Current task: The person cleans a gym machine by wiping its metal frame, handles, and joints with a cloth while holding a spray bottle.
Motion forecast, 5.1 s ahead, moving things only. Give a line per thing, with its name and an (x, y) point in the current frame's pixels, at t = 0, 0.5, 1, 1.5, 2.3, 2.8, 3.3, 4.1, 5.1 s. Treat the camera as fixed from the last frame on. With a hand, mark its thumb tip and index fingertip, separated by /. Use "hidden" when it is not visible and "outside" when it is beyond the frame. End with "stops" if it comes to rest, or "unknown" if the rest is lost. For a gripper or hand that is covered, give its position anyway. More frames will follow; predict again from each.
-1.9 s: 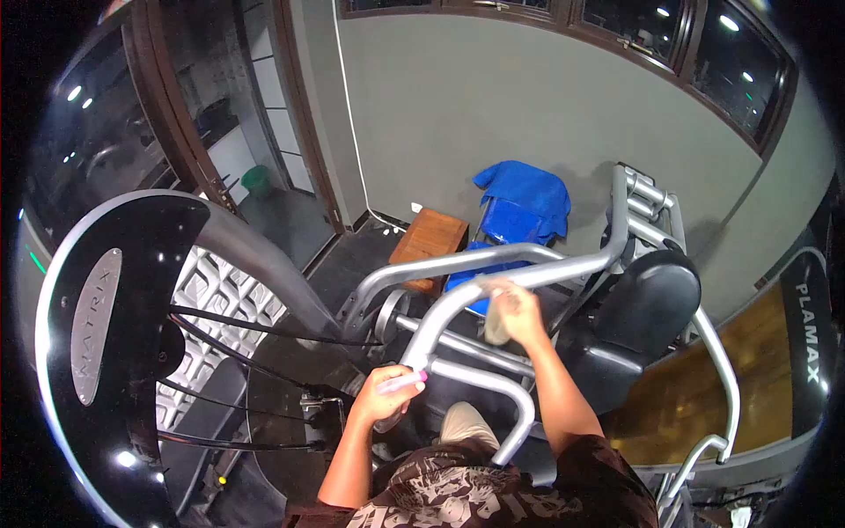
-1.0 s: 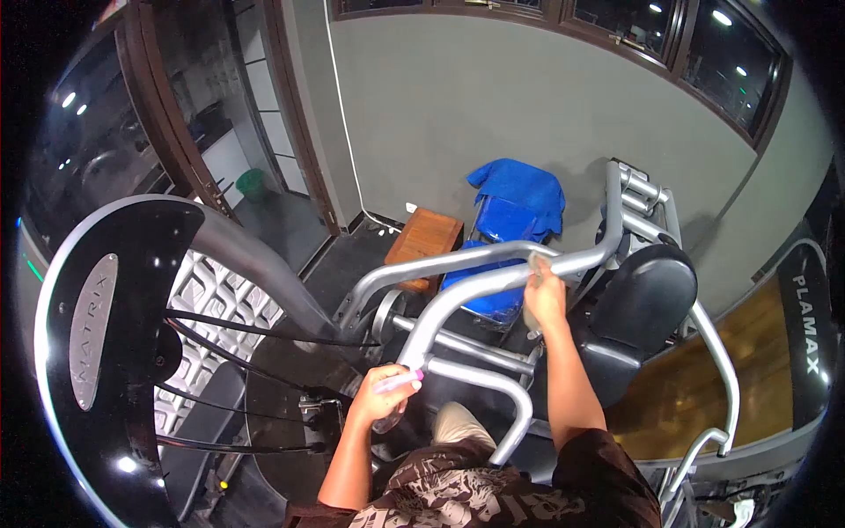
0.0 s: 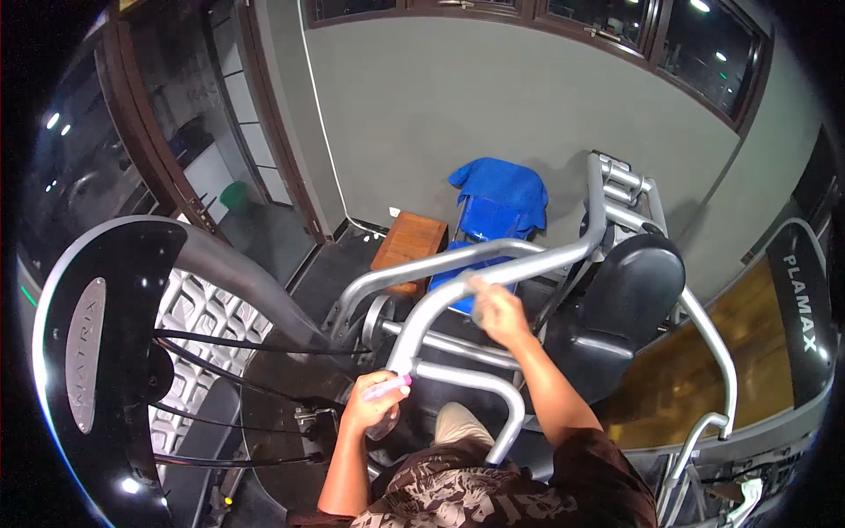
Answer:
beige cleaning cloth: (477, 301) (464, 304) (501, 293) (535, 267) (516, 278) (531, 264) (455, 319) (412, 301) (521, 278)
right hand: (484, 299)/(476, 286) (460, 317)/(457, 307) (493, 293)/(498, 278) (533, 262)/(534, 258) (512, 279)/(517, 266) (529, 262)/(530, 251) (427, 301)/(424, 298) (417, 308)/(415, 303) (519, 278)/(519, 261)

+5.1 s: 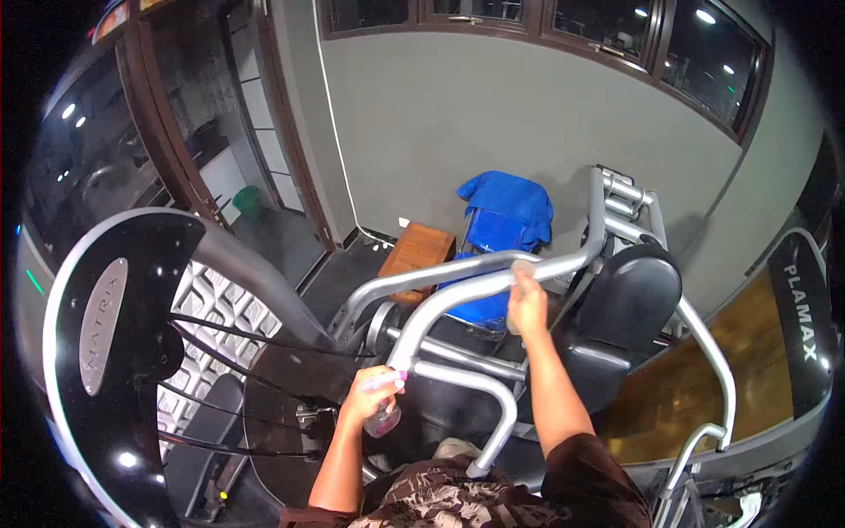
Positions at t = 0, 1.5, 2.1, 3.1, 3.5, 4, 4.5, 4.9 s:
clear spray bottle with pink nozzle: (382, 407) (437, 401) (463, 340) (491, 316) (475, 322) (466, 322) stops
beige cleaning cloth: (518, 284) (535, 285) (541, 268) (572, 276) (501, 284) (537, 265) (573, 243) (569, 241)
left hand: (400, 385)/(401, 382) (386, 408)/(383, 383) (450, 318)/(447, 317) (511, 303)/(503, 301) (493, 308)/(487, 306) (482, 304)/(475, 303) stops
right hand: (516, 284)/(516, 268) (527, 288)/(527, 281) (536, 280)/(536, 273) (572, 271)/(575, 261) (497, 300)/(491, 287) (541, 268)/(536, 262) (575, 255)/(574, 250) (508, 267)/(506, 267)

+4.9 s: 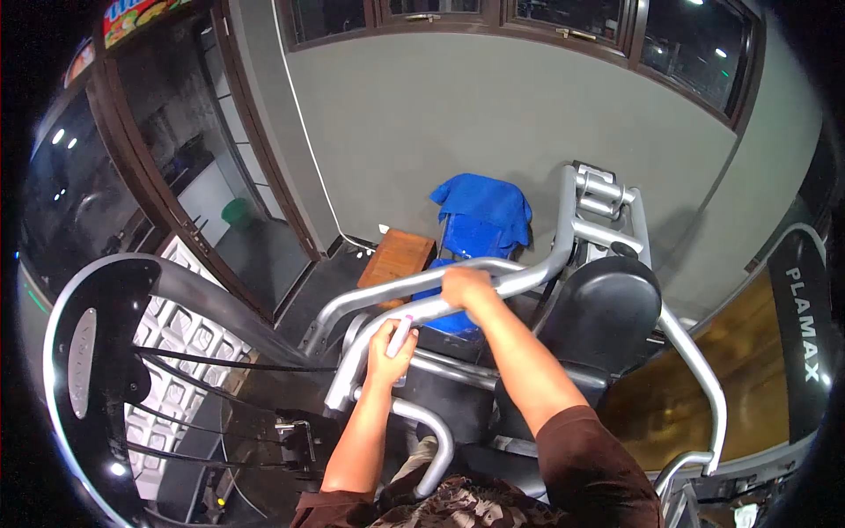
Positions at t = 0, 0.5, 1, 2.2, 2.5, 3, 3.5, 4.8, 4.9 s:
beige cleaning cloth: (523, 257) (520, 253) hidden (438, 293) (530, 260) (478, 285) (468, 291) (449, 336) (466, 337)
right hand: (450, 290)/(451, 289) (519, 266)/(520, 263) (493, 279)/(493, 273) (442, 309)/(435, 302) (532, 267)/(530, 262) (489, 292)/(480, 283) (468, 310)/(463, 296) (450, 338)/(451, 326) (476, 324)/(478, 315)

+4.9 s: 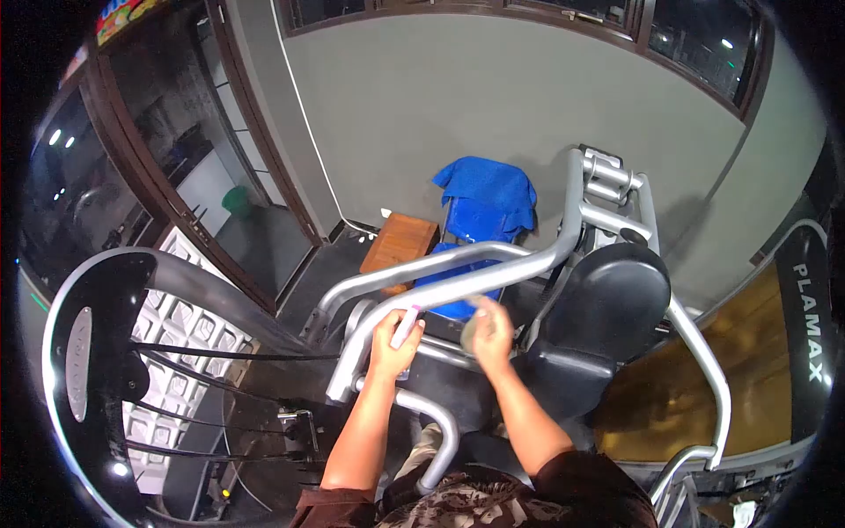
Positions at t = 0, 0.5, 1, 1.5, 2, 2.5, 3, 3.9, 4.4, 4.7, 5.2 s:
beige cleaning cloth: (471, 325) (467, 326) (513, 279) (521, 260) (462, 274) (446, 276) hidden hidden hidden hidden (463, 313)
right hand: (482, 312)/(484, 302) (467, 311)/(476, 306) (508, 281)/(514, 269) (519, 265)/(523, 257) (475, 282)/(472, 279) (447, 288)/(448, 289) (533, 243)/(537, 240) (551, 239)/(553, 236) (451, 273)/(453, 274) (512, 245)/(515, 241) (439, 292)/(435, 290)

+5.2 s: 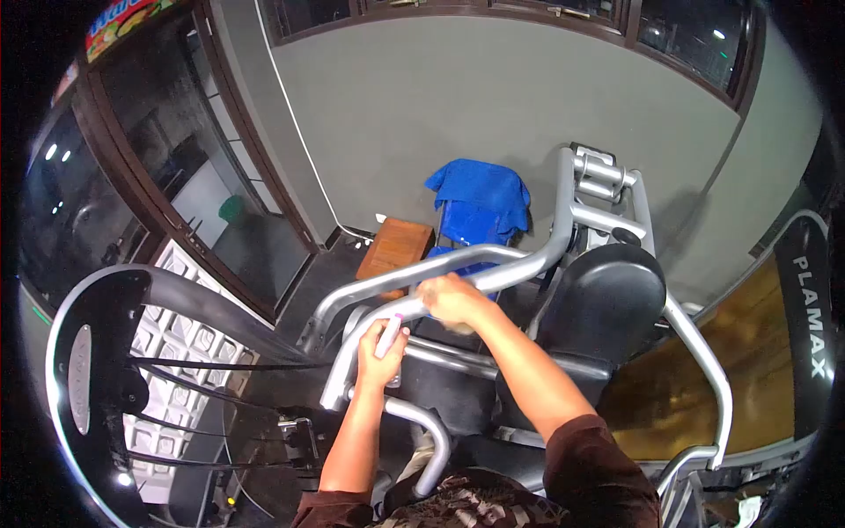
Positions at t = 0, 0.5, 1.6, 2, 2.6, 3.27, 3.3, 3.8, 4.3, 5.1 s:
beige cleaning cloth: (452, 321) (483, 274) (526, 256) (540, 250) (515, 267) (471, 299) (466, 304) (454, 327) (477, 317) (436, 342)
right hand: (427, 300)/(423, 299) (486, 290)/(484, 273) (566, 222)/(568, 219) (530, 259)/(537, 251) (506, 280)/(510, 263) (479, 314)/(476, 302) (473, 323)/(468, 311) (454, 314)/(467, 306) (503, 291)/(498, 290) (454, 309)/(446, 304)

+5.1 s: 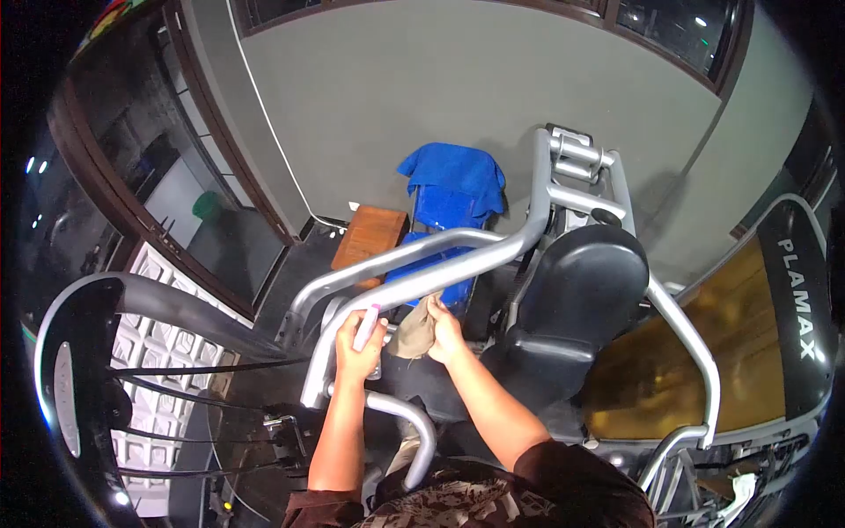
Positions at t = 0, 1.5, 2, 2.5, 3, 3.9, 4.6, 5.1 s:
clear spray bottle with pink nozzle: (368, 343) (375, 341) (382, 344) (378, 340) (371, 337) (372, 338) (433, 231) (436, 203)
beige cleaning cloth: (415, 331) (480, 293) (448, 292) (451, 316) (501, 328) (493, 291) (505, 188) (505, 173)
left hand: (383, 320)/(378, 322) (390, 317)/(385, 317) (400, 326)/(393, 326) (393, 321)/(388, 320) (386, 317)/(381, 316) (385, 319)/(381, 319) (423, 212)/(416, 213) (430, 193)/(422, 190)
right hand: (430, 297)/(422, 292) (480, 267)/(482, 248) (451, 285)/(448, 267) (438, 299)/(432, 279) (489, 298)/(483, 278) (490, 268)/(483, 248) (514, 205)/(500, 188) (522, 187)/(505, 177)

